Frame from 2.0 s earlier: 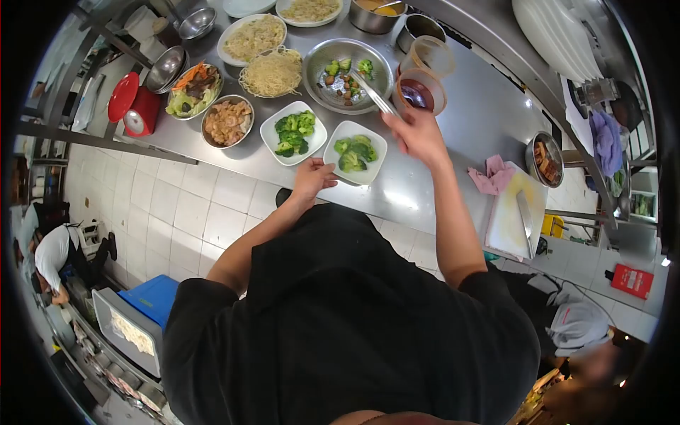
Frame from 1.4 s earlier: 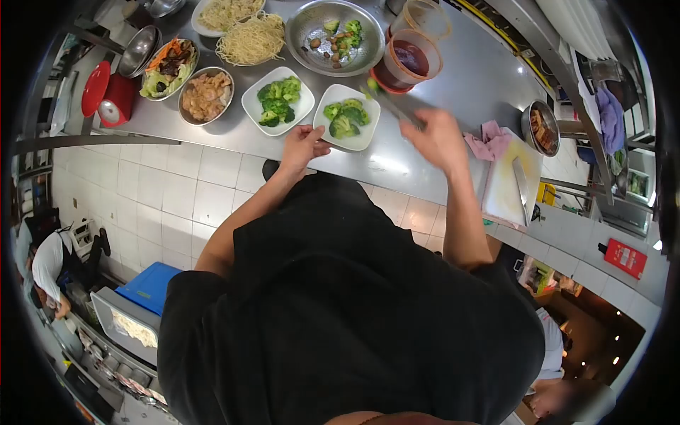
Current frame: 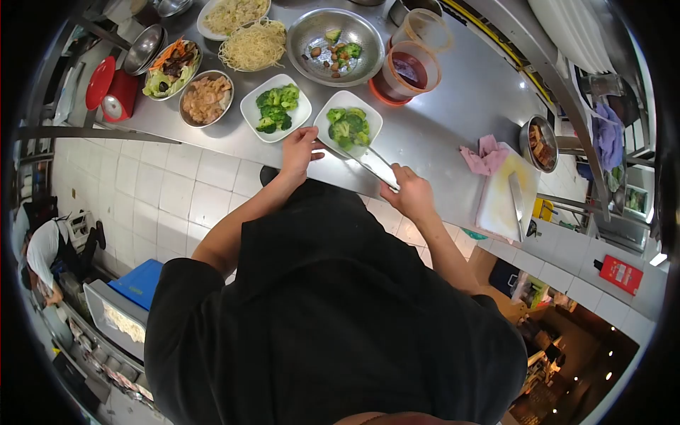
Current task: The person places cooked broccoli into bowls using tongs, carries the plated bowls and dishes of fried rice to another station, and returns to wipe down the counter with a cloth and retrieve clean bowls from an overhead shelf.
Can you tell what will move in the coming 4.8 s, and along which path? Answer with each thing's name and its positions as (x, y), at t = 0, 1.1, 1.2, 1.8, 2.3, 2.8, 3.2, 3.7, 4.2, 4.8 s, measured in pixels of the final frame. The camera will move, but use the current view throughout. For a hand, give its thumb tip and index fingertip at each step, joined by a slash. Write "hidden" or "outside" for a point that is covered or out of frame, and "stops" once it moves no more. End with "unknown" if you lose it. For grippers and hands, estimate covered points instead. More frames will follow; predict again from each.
metal tongs: (377, 167) (374, 69) (378, 102) (374, 164) (366, 151) (377, 155) (371, 160) (361, 50) (342, 105) (304, 104)
square white bowl of broccoli: (347, 124) (339, 122) (339, 122) (361, 127) (355, 127) (355, 126) (358, 126) (350, 128) (329, 125) (300, 121)
broccoli floret: (333, 35) (333, 35) (333, 35) (333, 35) (333, 35) (333, 35) (333, 35) (333, 35) (310, 89) (280, 94)
broccoli floret: (353, 50) (355, 48) (355, 70) (356, 133) hidden hidden hidden hidden hidden hidden
left hand: (314, 127)/(317, 131) (321, 134)/(317, 133) (322, 133)/(317, 132) (322, 134)/(317, 133) (322, 133)/(318, 133) (322, 133)/(317, 133) (326, 140)/(319, 139) (325, 137)/(320, 136) (318, 138)/(315, 138) (266, 135)/(261, 139)
right hand: (383, 184)/(393, 168) (376, 89)/(388, 89) (379, 127)/(392, 122) (379, 183)/(390, 178) (371, 168)/(382, 170) (381, 173)/(392, 174) (377, 182)/(389, 184) (358, 65)/(371, 68) (351, 120)/(363, 118) (318, 120)/(327, 114)

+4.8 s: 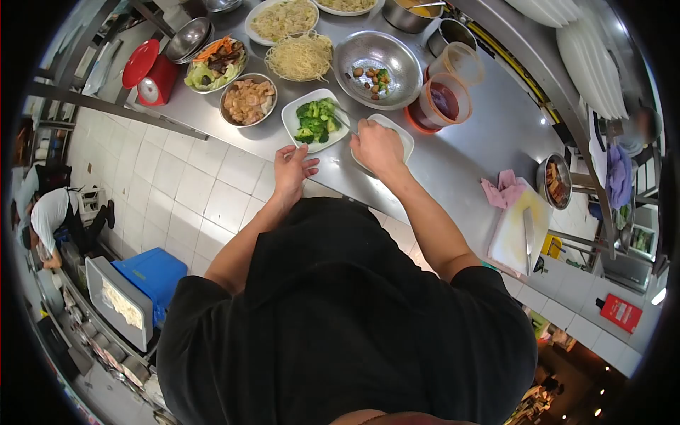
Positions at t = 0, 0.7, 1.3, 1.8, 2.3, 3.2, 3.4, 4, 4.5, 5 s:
metal tongs: (346, 121) (348, 119) (351, 116) (348, 124) (346, 125) (349, 131) (343, 117) (339, 142) (377, 137) (405, 87)
left hand: (305, 145)/(298, 148) (302, 145)/(296, 146) (302, 143)/(297, 145) (302, 143)/(297, 145) (303, 142)/(297, 145) (304, 143)/(297, 145) (302, 143)/(295, 144) (305, 145)/(299, 145) (308, 145)/(298, 141) (302, 138)/(298, 132)
right hand: (358, 138)/(367, 134) (361, 132)/(372, 129) (361, 125)/(369, 121) (358, 145)/(368, 139) (352, 139)/(363, 135) (358, 154)/(368, 144) (354, 133)/(366, 125) (344, 162)/(355, 149) (370, 143)/(381, 139) (404, 100)/(412, 106)

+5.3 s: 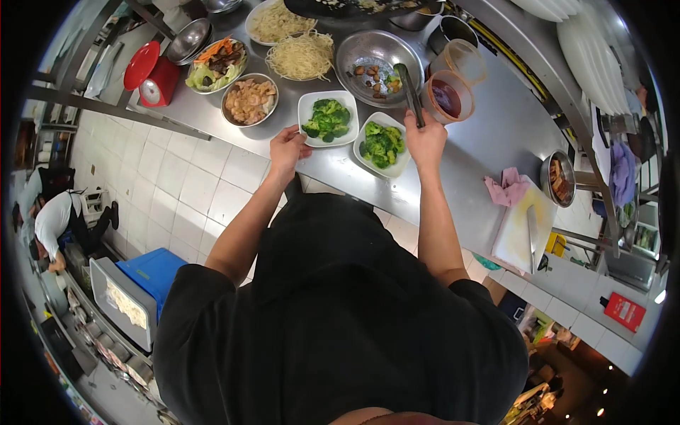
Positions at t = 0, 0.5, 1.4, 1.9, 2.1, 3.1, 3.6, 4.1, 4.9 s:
metal tongs: (411, 96) (411, 95) (399, 166) (398, 167) (401, 163) (405, 146) (379, 134) (350, 134) (381, 91)
right hand: (411, 113)/(414, 118) (414, 112)/(419, 116) (399, 184)/(411, 182) (398, 183)/(410, 179) (404, 181)/(415, 178) (415, 163)/(427, 162) (389, 154)/(395, 152) (358, 152)/(367, 148) (387, 109)/(398, 110)

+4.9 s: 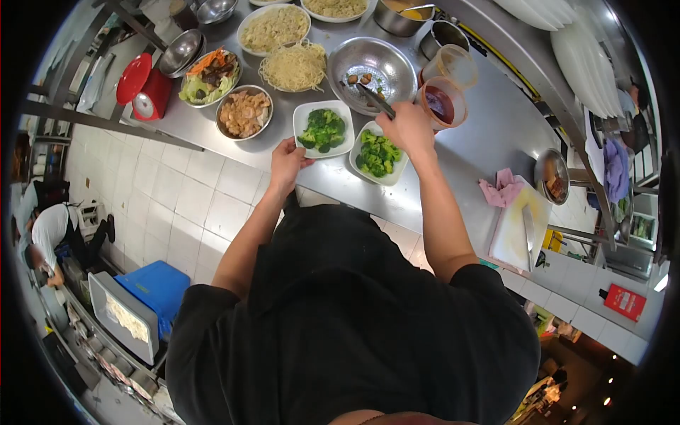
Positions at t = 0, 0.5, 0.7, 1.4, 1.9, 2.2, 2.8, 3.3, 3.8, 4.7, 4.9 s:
metal tongs: (376, 101) (385, 101) (381, 103) (390, 103) (344, 138) (387, 95) (405, 145) (399, 105) (399, 137) (405, 150) (413, 175)
square white bowl of broccoli: (323, 129) (323, 129) (323, 129) (324, 129) (323, 129) (323, 128) (323, 129) (323, 129) (323, 129) (311, 145) (316, 149)
left hand: (303, 148)/(301, 138) (303, 148)/(301, 139) (303, 148)/(301, 139) (303, 148)/(302, 140) (304, 148)/(303, 139) (303, 148)/(302, 140) (313, 151)/(311, 163) (350, 166)/(350, 167) (310, 154)/(305, 154) (295, 169)/(293, 154) (301, 175)/(298, 157)
right hand: (382, 119)/(393, 119) (386, 121)/(400, 120) (387, 119)/(399, 118) (395, 117)/(407, 116) (353, 152)/(365, 151) (384, 111)/(399, 111) (409, 165)/(417, 165) (400, 124)/(412, 123) (402, 156)/(412, 160) (409, 169)/(417, 168) (416, 190)/(424, 189)

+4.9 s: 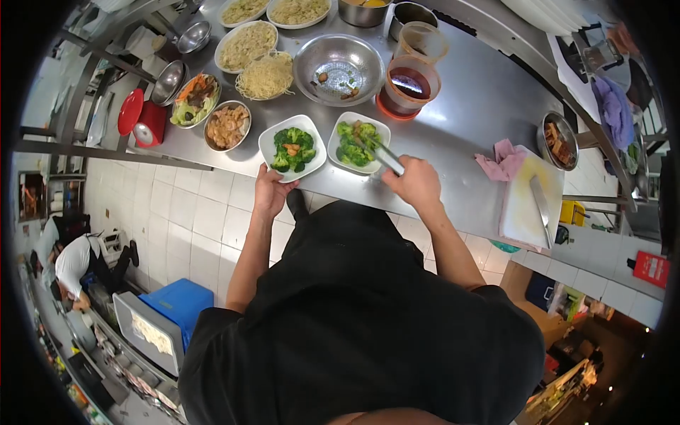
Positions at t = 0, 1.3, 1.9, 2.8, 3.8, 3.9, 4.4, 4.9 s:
metal tongs: (384, 155) (344, 66) stops
square white bowl of broccoli: (292, 148) (225, 114) (128, 160) (83, 194) (53, 236) (54, 238) (54, 252) (60, 270)
square white bowl of broccoli: (358, 143) (218, 156) (129, 191) (89, 212) (56, 236) (56, 236) (55, 243) (57, 261)
oval plate of fried rice: (297, 11) (297, 11) (298, 12) (121, 186) (51, 216) (50, 226) (57, 255) (56, 259)
left hand: (281, 174)/(278, 158) (208, 146)/(228, 134) unknown
right hand: (390, 171)/(401, 169) (241, 164)/(243, 168) (316, 23)/(315, 18) (130, 197)/(135, 189) (55, 207)/(55, 208) (53, 218)/(54, 219) (58, 250)/(59, 251) (55, 255)/(56, 257)

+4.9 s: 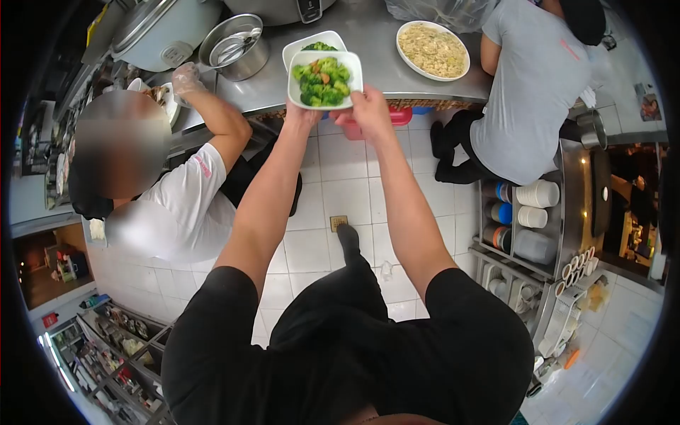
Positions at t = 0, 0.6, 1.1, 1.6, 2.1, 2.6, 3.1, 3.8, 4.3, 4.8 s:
square white bowl of broccoli: (314, 51) (289, 62) stops
square white bowl of broccoli: (324, 80) (356, 55) stops
round plate of fried rice: (121, 378) (121, 378) (121, 378) (121, 378) (121, 378) (130, 382) (123, 385) (101, 330) (122, 333) (132, 304)
oval plate of fried rice: (145, 398) (145, 398) (145, 398) (145, 398) (145, 398) (145, 398) (136, 395) (123, 389) (110, 352) (153, 373)
left hand: (293, 71)/(318, 61) (278, 74)/(292, 86) (181, 344)/(186, 342) (146, 333)/(146, 332) (104, 359)/(103, 359) (130, 384)/(133, 384) (121, 383)/(124, 384) (90, 322)/(95, 324) (110, 322)/(115, 323) (115, 295)/(121, 292)
right hand: (352, 93)/(341, 92) (382, 67)/(378, 70) (279, 276)/(296, 277) (151, 254)/(152, 251) (91, 349)/(93, 349) (93, 356)/(95, 357) (115, 383)/(117, 383) (120, 383)/(124, 386) (104, 352)/(111, 352) (146, 372)/(152, 372)

